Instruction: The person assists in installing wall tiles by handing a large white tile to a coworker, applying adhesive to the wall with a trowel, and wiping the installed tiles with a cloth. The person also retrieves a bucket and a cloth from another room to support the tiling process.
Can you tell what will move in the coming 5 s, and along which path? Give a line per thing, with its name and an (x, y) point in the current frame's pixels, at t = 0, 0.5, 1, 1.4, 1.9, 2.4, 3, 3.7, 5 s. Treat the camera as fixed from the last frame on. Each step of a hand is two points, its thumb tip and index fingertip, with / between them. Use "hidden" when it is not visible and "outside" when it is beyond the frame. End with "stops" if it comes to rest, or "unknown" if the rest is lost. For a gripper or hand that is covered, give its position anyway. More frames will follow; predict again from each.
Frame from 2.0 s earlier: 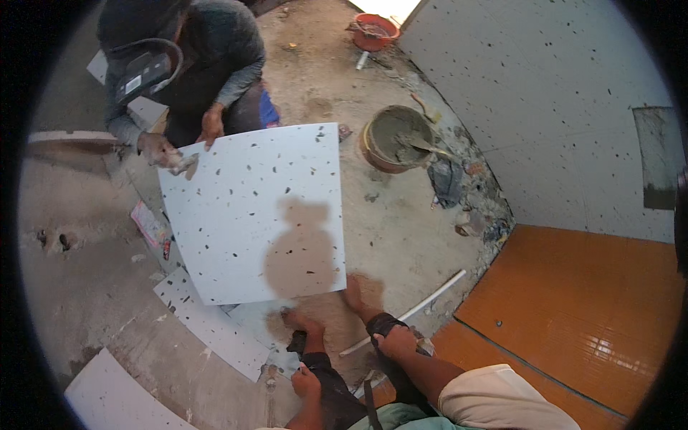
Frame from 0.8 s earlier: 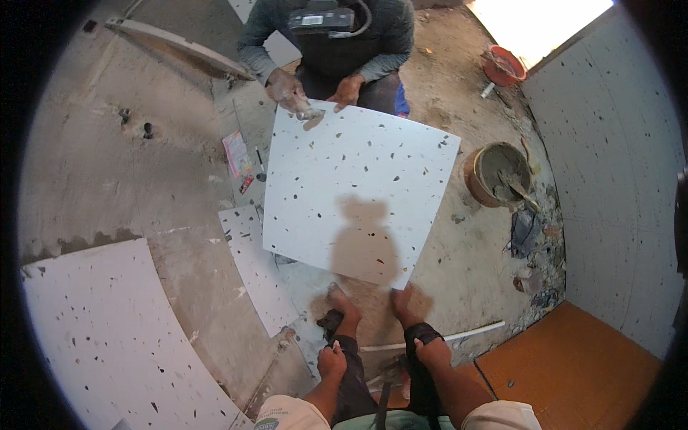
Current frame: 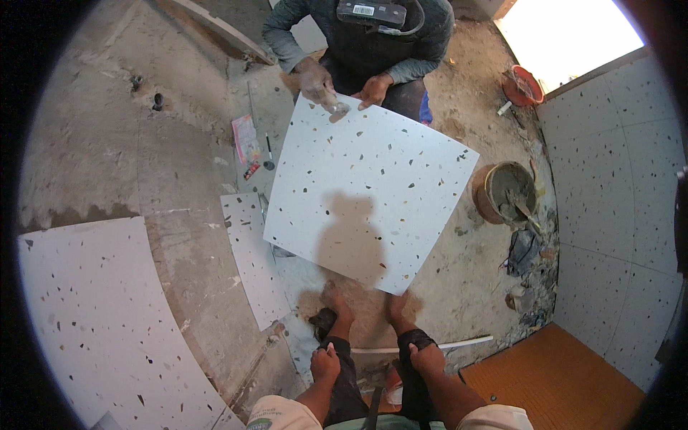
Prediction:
left hand: (331, 346)/(326, 355) (331, 338)/(327, 347) (352, 336)/(356, 337) (354, 315)/(364, 315) (297, 241)/(312, 243) (261, 200)/(277, 194) (252, 229)/(253, 228) (268, 238)/(266, 245) (263, 230)/(266, 230)
right hand: (413, 347)/(427, 351) (418, 337)/(432, 342) (426, 335)/(439, 338) (446, 311)/(462, 305) (405, 249)/(405, 238) (408, 239)/(407, 230) (387, 262)/(384, 246) (397, 251)/(395, 236) (461, 288)/(463, 247)

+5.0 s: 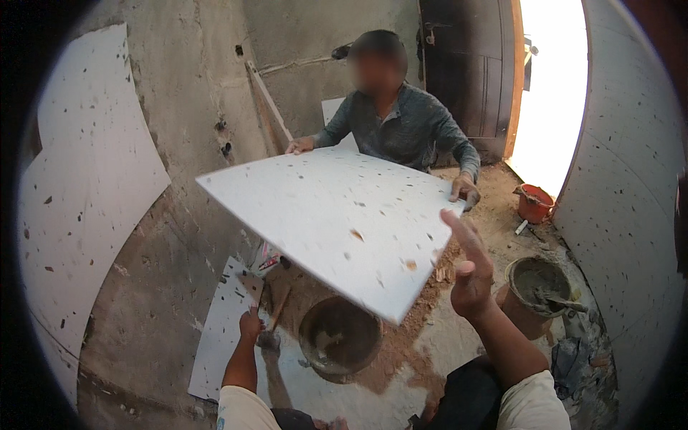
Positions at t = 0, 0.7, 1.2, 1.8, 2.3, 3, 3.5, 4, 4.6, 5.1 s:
left hand: (252, 303)/(256, 313) (275, 307)/(265, 316) (282, 301)/(275, 314) (290, 300)/(282, 311) (289, 301)/(280, 310) (293, 301)/(283, 295) (295, 301)/(283, 293) (295, 301)/(285, 293) (295, 301)/(284, 295) (295, 301)/(286, 310)
right hand: (457, 269)/(447, 219) (457, 247)/(452, 216) (430, 237)/(432, 225) (421, 238)/(425, 225) (463, 221)/(480, 205) (404, 304)/(408, 271) stops

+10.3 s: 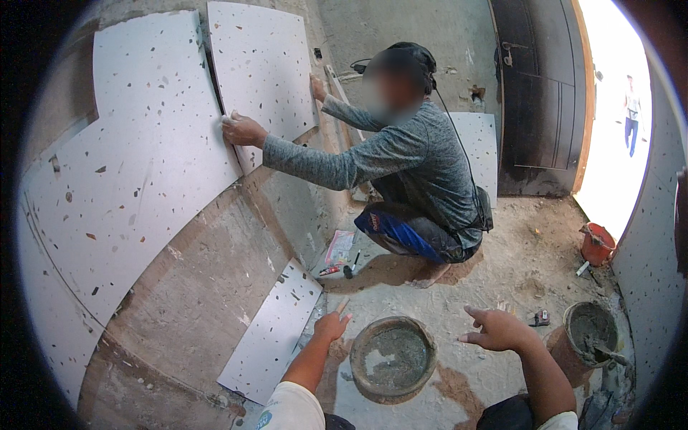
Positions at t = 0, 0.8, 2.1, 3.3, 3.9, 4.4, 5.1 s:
large white speckled tile: (263, 78) (263, 78) (263, 78) (263, 78) (263, 78) (271, 72) (238, 76)
metal nail: hidden hidden hidden outside (214, 12) (238, 2) outside
left hand: (351, 316)/(337, 321) (350, 316)/(337, 320) (343, 293)/(340, 301) outside (215, 15)/(214, 6) (231, 5)/outside (226, 5)/outside

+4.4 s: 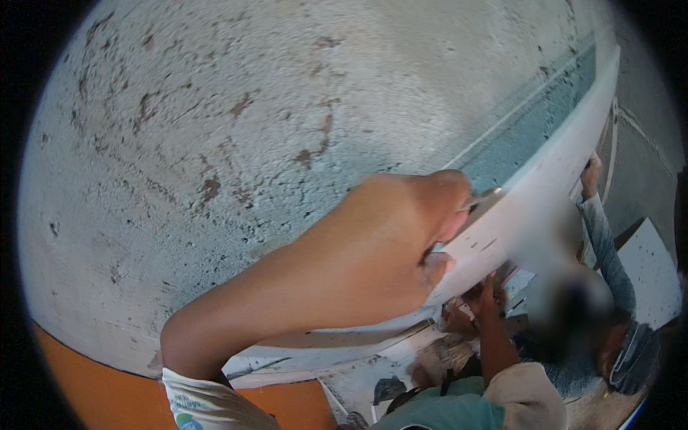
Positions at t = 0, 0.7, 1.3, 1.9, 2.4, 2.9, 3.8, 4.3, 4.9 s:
large white speckled tile: (527, 204) (464, 213) (473, 210) (529, 180) (540, 170) (519, 177) (479, 188) (477, 192) (462, 184)
metal nail: (476, 200) (396, 141) (421, 132) (482, 150) (520, 116) (495, 124) (408, 137) (399, 133) (373, 125)
left hand: (444, 259)/(424, 233) (424, 237)/(406, 192) (443, 219)/(435, 177) (436, 216)/(438, 178) (473, 180)/(472, 131) (448, 191)/(440, 147) (393, 211)/(372, 164) (385, 202)/(379, 168) (376, 202)/(355, 167)
right hand: (494, 274)/(470, 275) (486, 267)/(464, 269) (487, 266)/(470, 275) (495, 267)/(472, 270) (501, 263)/(478, 272) (496, 264)/(475, 273) (484, 270)/(467, 281) stops

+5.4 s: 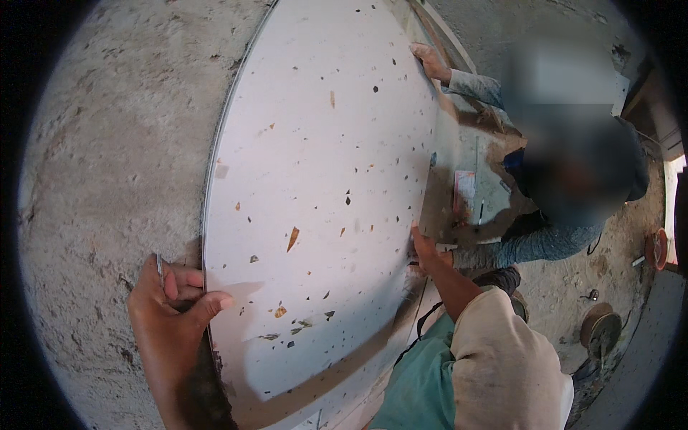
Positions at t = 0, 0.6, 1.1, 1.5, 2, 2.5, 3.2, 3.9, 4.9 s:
large white speckled tile: (328, 183) (366, 137) (457, 106) outside (665, 199) (679, 226) hidden hidden hidden
metal nail: (160, 269) hidden hidden hidden (586, 422) hidden hidden hidden (411, 263)
left hand: (227, 295)/(179, 290) (233, 311)/(203, 298) (252, 371)/(253, 341) (459, 416)/(455, 366) (557, 429)/(573, 404) (438, 325)/(438, 330) (445, 323)/(442, 322) (483, 316)/(480, 312) (412, 265)/(410, 264)
right hand: (413, 224)/(416, 236) (443, 208)/(432, 220) (522, 159)/(518, 168) (614, 279)/(623, 260) (581, 319)/(597, 303) (497, 274)/(511, 255) (492, 280)/(504, 274) (539, 263)/(536, 247) (494, 205)/(493, 194)

